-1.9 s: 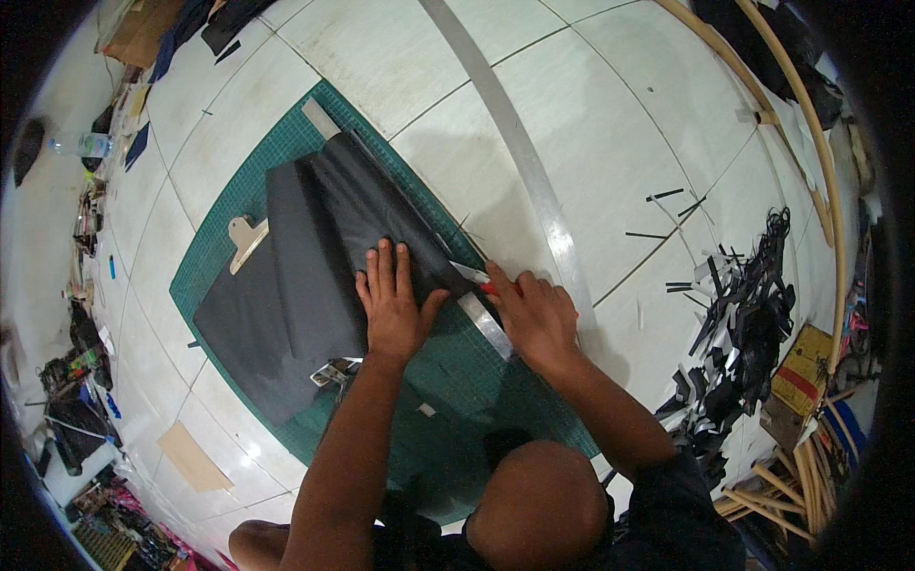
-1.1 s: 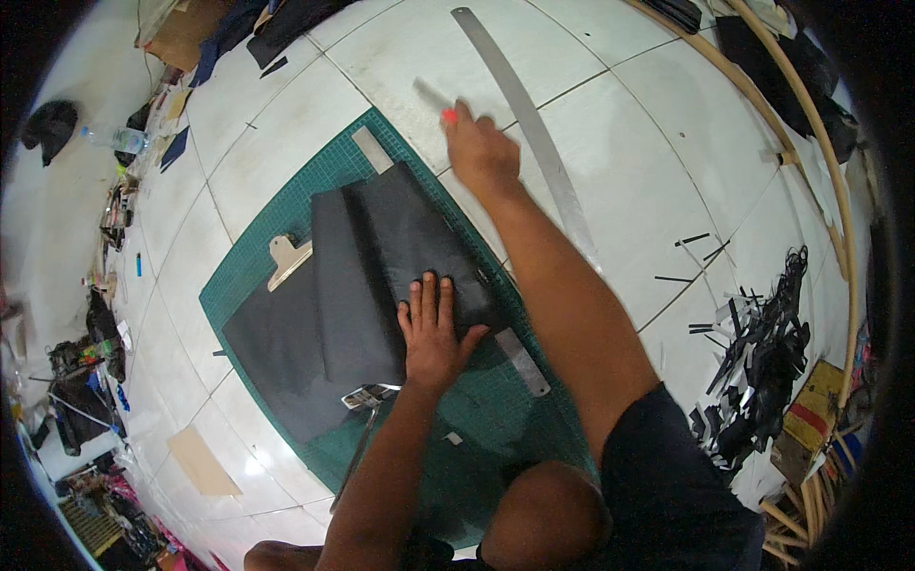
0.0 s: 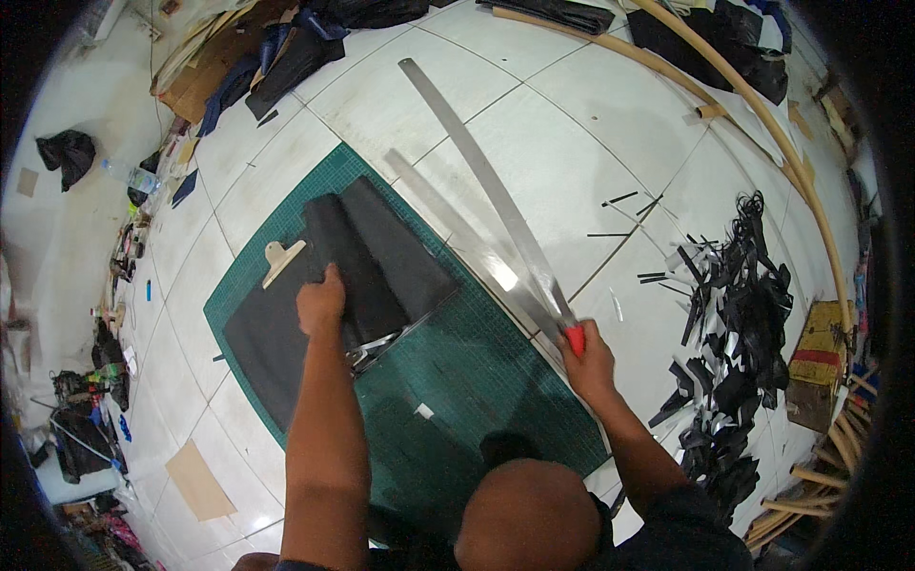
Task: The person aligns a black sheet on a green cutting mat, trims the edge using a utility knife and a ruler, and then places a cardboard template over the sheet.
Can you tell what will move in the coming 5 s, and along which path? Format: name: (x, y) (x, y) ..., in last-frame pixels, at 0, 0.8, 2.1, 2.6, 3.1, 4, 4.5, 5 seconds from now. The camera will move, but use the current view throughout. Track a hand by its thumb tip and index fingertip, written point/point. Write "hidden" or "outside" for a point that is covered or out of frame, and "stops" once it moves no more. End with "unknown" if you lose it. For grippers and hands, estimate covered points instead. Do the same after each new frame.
black sheet: (336, 278) (334, 298) stops
red-handled utility knife: (572, 331) (631, 470) (601, 458) (488, 311) (492, 300) (514, 330) (487, 311) (483, 301)
shorter steel ruler: (475, 250) (536, 391) (505, 376) (465, 310) (464, 300) stops
left hand: (336, 265)/(318, 287) (443, 297)/(433, 269) (435, 296)/(428, 274) (417, 270)/(386, 237) (434, 288)/(403, 250) unknown
right hand: (561, 340)/(576, 330) (615, 472)/(629, 470) (583, 459)/(598, 454) (477, 326)/(496, 317) (475, 313)/(496, 306) (511, 343)/(523, 323) (491, 329)/(501, 308) (486, 320)/(494, 294)

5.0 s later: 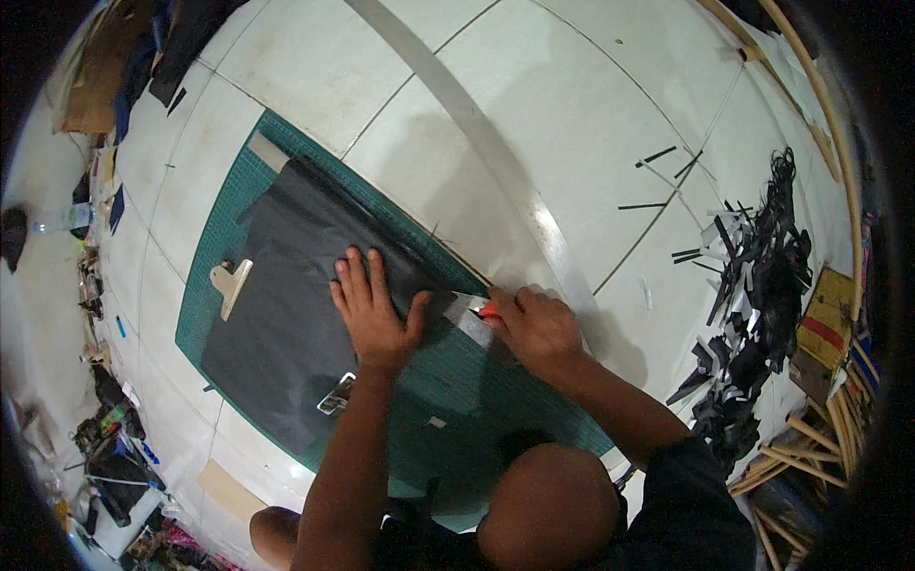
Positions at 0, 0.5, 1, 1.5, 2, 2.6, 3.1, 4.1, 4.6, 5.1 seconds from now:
red-handled utility knife: (486, 308) (399, 225) (383, 121) (497, 248) (601, 232) (626, 285) stops
shorter steel ruler: (469, 323) (469, 323) (469, 323) (378, 205) (487, 178) stops
metal locking clamp pliers: (339, 395) (339, 395) (339, 395) (339, 395) (339, 395) (339, 395) (350, 395) (345, 395) (340, 399) (311, 432)
right hand: (492, 324)/(498, 291) (405, 240)/(416, 213) (360, 148)/(395, 130) (491, 275)/(511, 254) (592, 250)/(614, 239) (523, 361)/(516, 318) (345, 391)/(353, 369) (382, 398)/(340, 373) (369, 397)/(335, 377) (338, 425)/(304, 414)

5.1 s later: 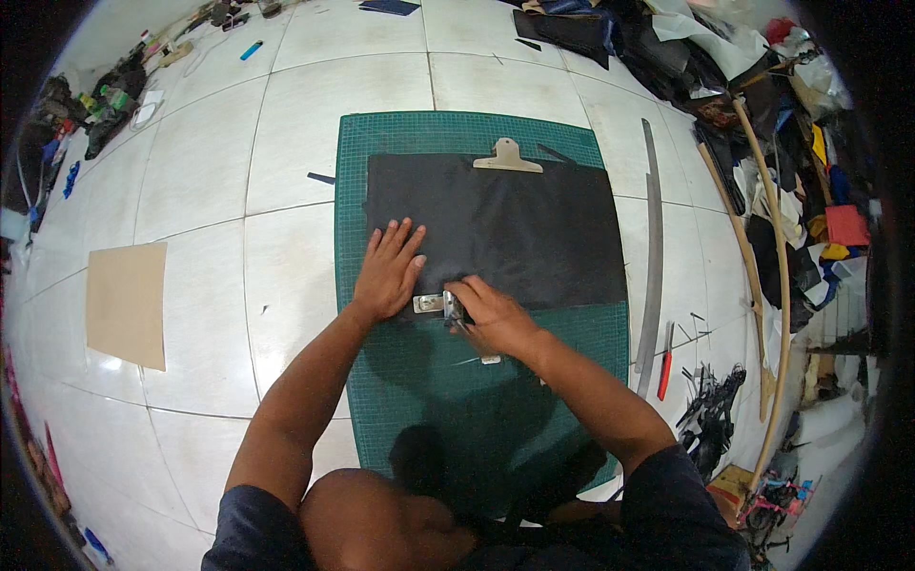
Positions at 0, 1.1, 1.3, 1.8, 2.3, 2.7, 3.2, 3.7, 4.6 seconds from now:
metal bulldog clip: (508, 158) (508, 158) (508, 158) (508, 158) (508, 158) (508, 158) (504, 164) (505, 164) (268, 372)
metal locking clamp pliers: (452, 308) (449, 330) (452, 346) (460, 398) (492, 412) stops
left hand: (419, 259)/(418, 228) (419, 262)/(412, 229) (417, 262)/(410, 228) (417, 268)/(409, 230) (415, 266)/(407, 227) (429, 236)/(418, 207) (509, 152)/(484, 148) (501, 137)/(482, 144) (254, 356)/(256, 372)
right hand: (463, 326)/(450, 290) (459, 346)/(446, 311) (463, 361)/(450, 328) (475, 409)/(453, 372) (491, 325)/(489, 285) (466, 276)/(478, 240) (461, 281)/(470, 245) (457, 281)/(466, 245) (492, 275)/(503, 242)

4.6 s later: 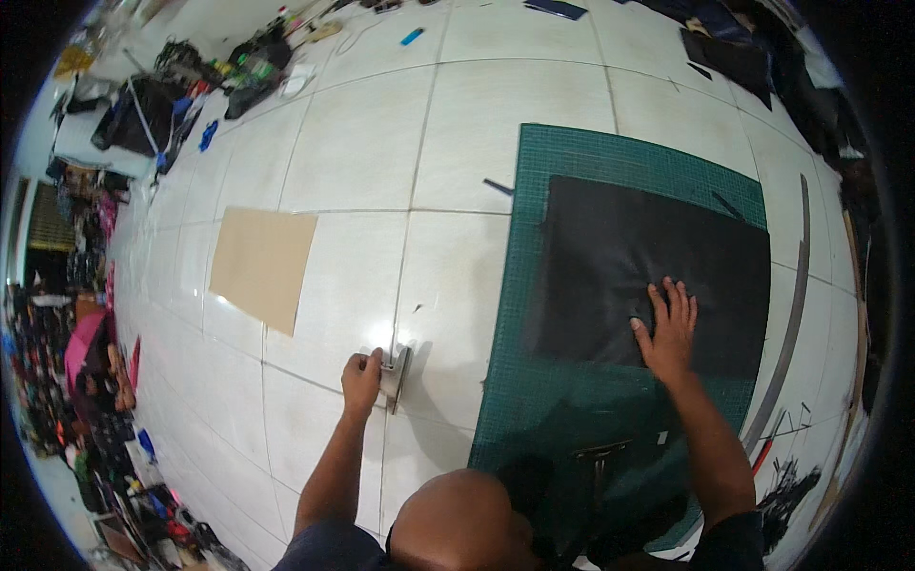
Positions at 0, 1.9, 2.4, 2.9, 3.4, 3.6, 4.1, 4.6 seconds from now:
metal bulldog clip: (395, 374) (401, 418) stops
tan cardboard template: (263, 266) (406, 31) (677, 228) (647, 266) (648, 268) (647, 271) (666, 279) (665, 282)
left hand: (381, 350)/(378, 363) (382, 250)/(399, 230) (528, 256)/(530, 242) (539, 282)/(534, 280) (540, 288)/(534, 287) (538, 283)/(535, 288) (551, 279)/(535, 289) (554, 284)/(531, 285)

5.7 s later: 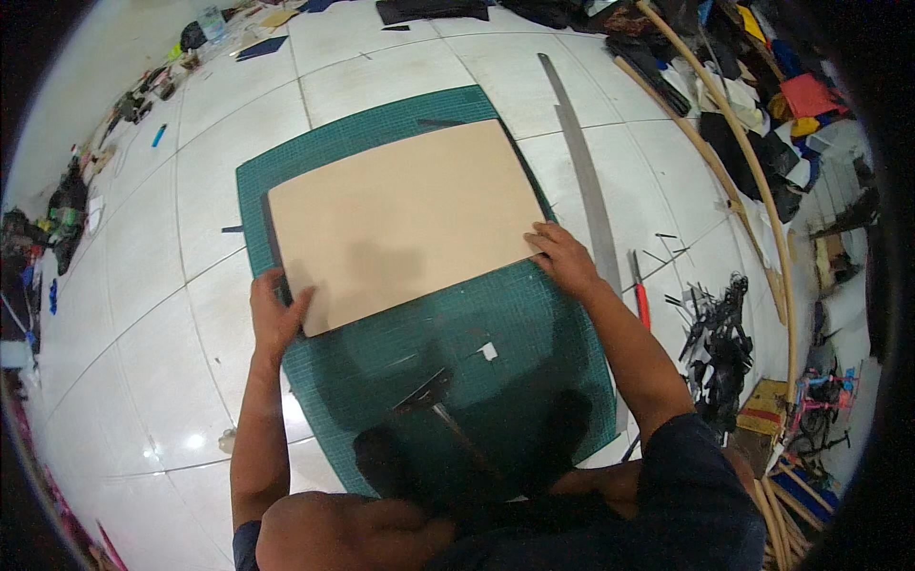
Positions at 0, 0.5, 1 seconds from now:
left hand: (308, 300)/(280, 273) (323, 339)/(312, 283) (319, 340)/(305, 285)

